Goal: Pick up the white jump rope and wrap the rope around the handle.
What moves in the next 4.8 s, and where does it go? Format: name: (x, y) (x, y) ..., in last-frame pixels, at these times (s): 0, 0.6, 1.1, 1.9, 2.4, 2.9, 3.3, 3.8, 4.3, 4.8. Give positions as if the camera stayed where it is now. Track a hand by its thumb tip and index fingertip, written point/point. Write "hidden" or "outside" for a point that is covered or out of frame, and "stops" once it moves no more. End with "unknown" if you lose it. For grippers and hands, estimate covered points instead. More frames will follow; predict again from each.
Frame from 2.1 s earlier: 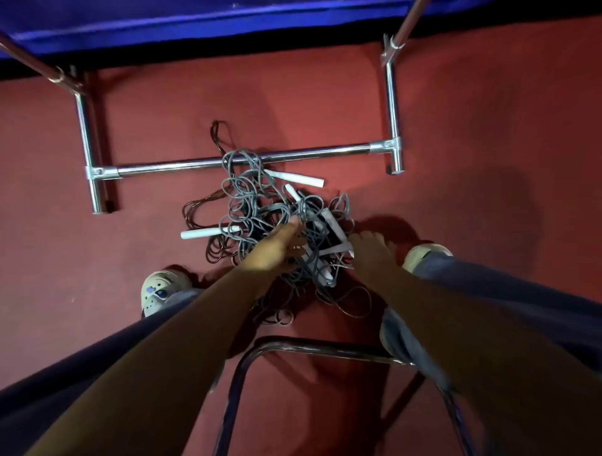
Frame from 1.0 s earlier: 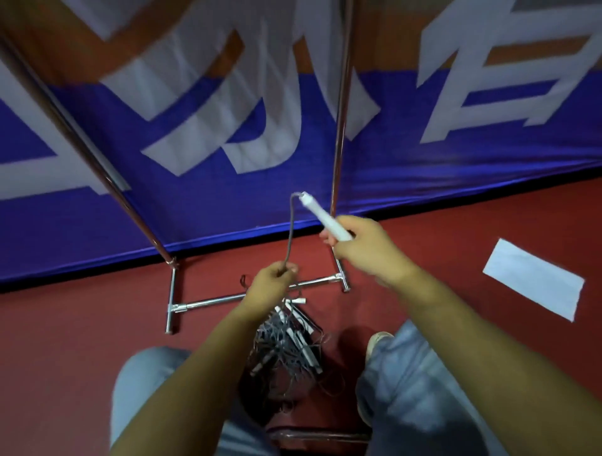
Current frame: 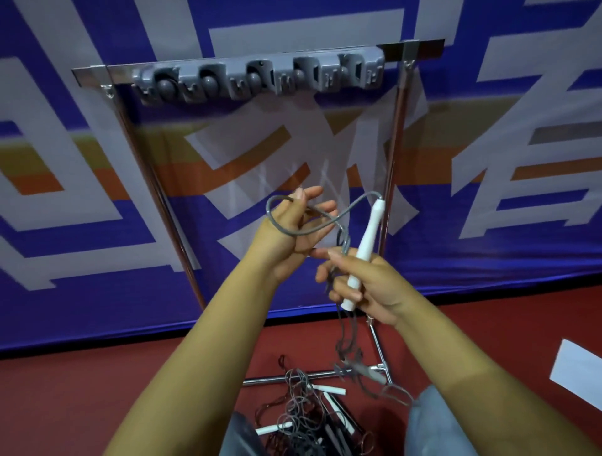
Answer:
white-handled jump rope with gray cord: (365, 249) (389, 206) (414, 219) (362, 281) (349, 299) (380, 294) (390, 292) (383, 282) (385, 268) (388, 254)
left hand: (304, 192)/(324, 193) (308, 281)/(310, 290) (241, 272)/(257, 293) (318, 229)/(356, 246) (344, 226)/(366, 240) (305, 204)/(309, 251) (350, 228)/(342, 246) (357, 243)/(352, 255) (366, 255)/(381, 261) (376, 278)/(377, 295)
right hand: (327, 253)/(310, 257) (360, 228)/(351, 242) (386, 229)/(382, 239) (361, 235)/(348, 257) (332, 284)/(320, 280) (356, 284)/(340, 280) (364, 286)/(351, 283) (363, 271)/(358, 266) (363, 251)/(358, 248) (370, 237)/(366, 232)

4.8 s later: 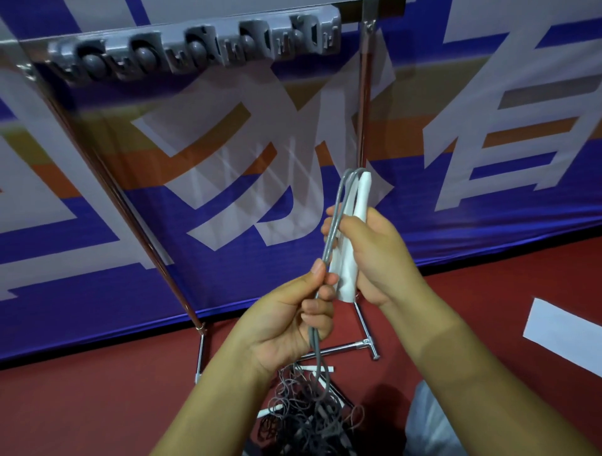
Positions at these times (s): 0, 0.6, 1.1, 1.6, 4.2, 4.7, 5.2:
white-handled jump rope with gray cord: (349, 236) (356, 238) (357, 240) (369, 240) (361, 240) (358, 241) (355, 242)
left hand: (333, 264)/(338, 282) (338, 261)/(346, 285) (333, 265)/(344, 275) (324, 276)/(335, 293) (335, 306)/(329, 300) unknown
right hand: (333, 219)/(327, 214) (343, 220)/(335, 207) (326, 229)/(334, 227) (354, 208)/(356, 218) (325, 229)/(339, 231) unknown

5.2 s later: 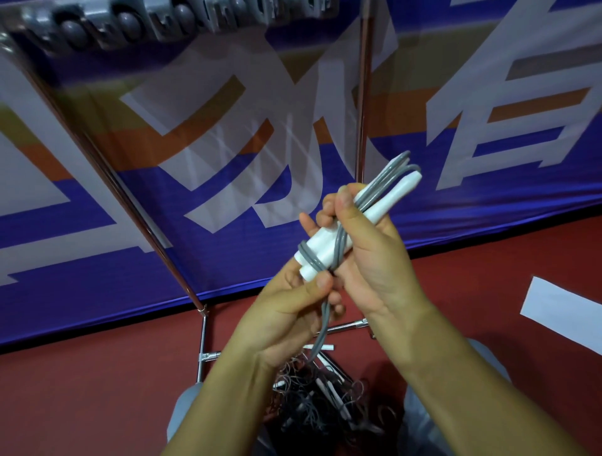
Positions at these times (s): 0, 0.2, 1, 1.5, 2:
white-handled jump rope with gray cord: (355, 217) (351, 220) (348, 235) (351, 235) (338, 260)
left hand: (343, 285)/(345, 267) (332, 280)/(325, 252) (317, 277)/(325, 256) (334, 308)/(334, 270) (328, 332)/(332, 318)
right hand: (335, 193)/(336, 200) (336, 196)/(331, 198) (343, 209)/(345, 213) (340, 200)/(338, 206) (331, 219)/(336, 228)

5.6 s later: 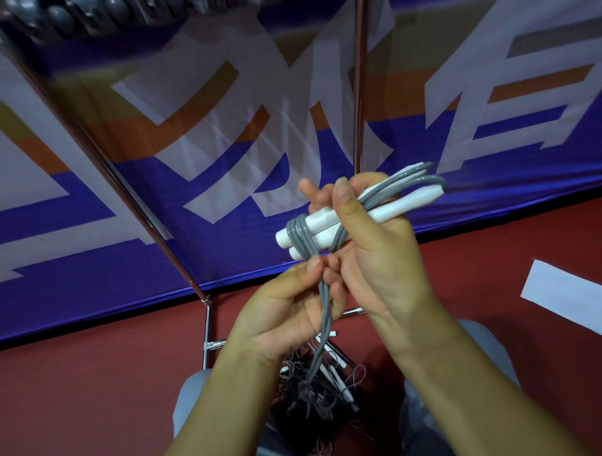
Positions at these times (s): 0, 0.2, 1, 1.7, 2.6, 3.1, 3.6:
white-handled jump rope with gray cord: hidden (351, 219) (335, 249) (334, 258) (332, 250) (338, 239) (344, 229)

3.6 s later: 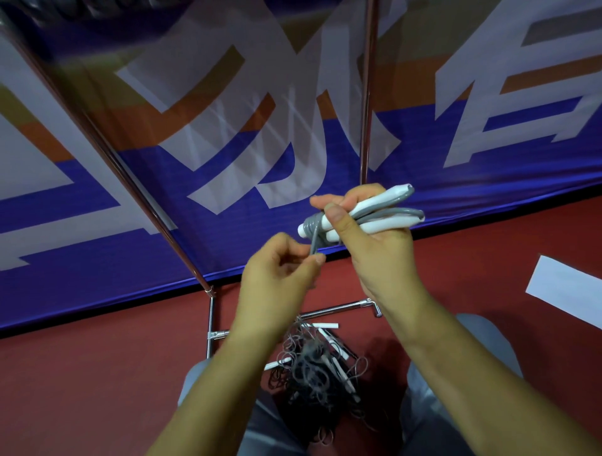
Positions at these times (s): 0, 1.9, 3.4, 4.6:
white-handled jump rope with gray cord: (353, 219) (353, 232) (332, 294) (335, 271)
left hand: (321, 254)/(310, 263) (322, 252)/(324, 240) (309, 285)/(310, 281) (317, 269)/(323, 286)
right hand: (328, 205)/(342, 206) (335, 204)/(348, 215) (336, 314)/(327, 282) (344, 281)/(333, 248)

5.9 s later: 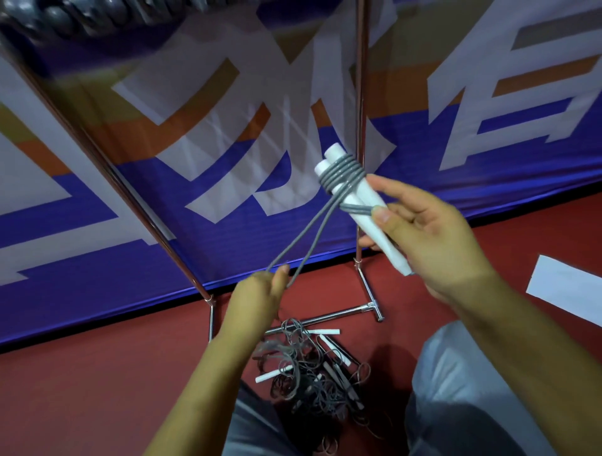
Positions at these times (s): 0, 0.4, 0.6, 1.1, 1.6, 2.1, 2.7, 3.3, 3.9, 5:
white-handled jump rope with gray cord: (360, 202) (342, 222) (336, 229) (344, 222) (345, 221) (361, 296) (355, 317) (353, 269) (349, 258) (354, 238)
left hand: (288, 267)/(279, 296) (305, 271)/(307, 276) (291, 237)/(303, 232) (322, 243)/(335, 250) (302, 254)/(316, 244) (324, 285)/(323, 269) (312, 258)/(308, 256) (337, 268)/(319, 297) (336, 289)/(347, 289) (325, 274)/(333, 263)
right hand: (369, 209)/(366, 176) (352, 228)/(334, 201) (345, 233)/(329, 203) (354, 231)/(342, 199) (372, 229)/(342, 194) (386, 285)/(332, 261) (364, 309)/(332, 298) (359, 272)/(354, 262) (359, 262)/(341, 241) (377, 249)/(355, 217)

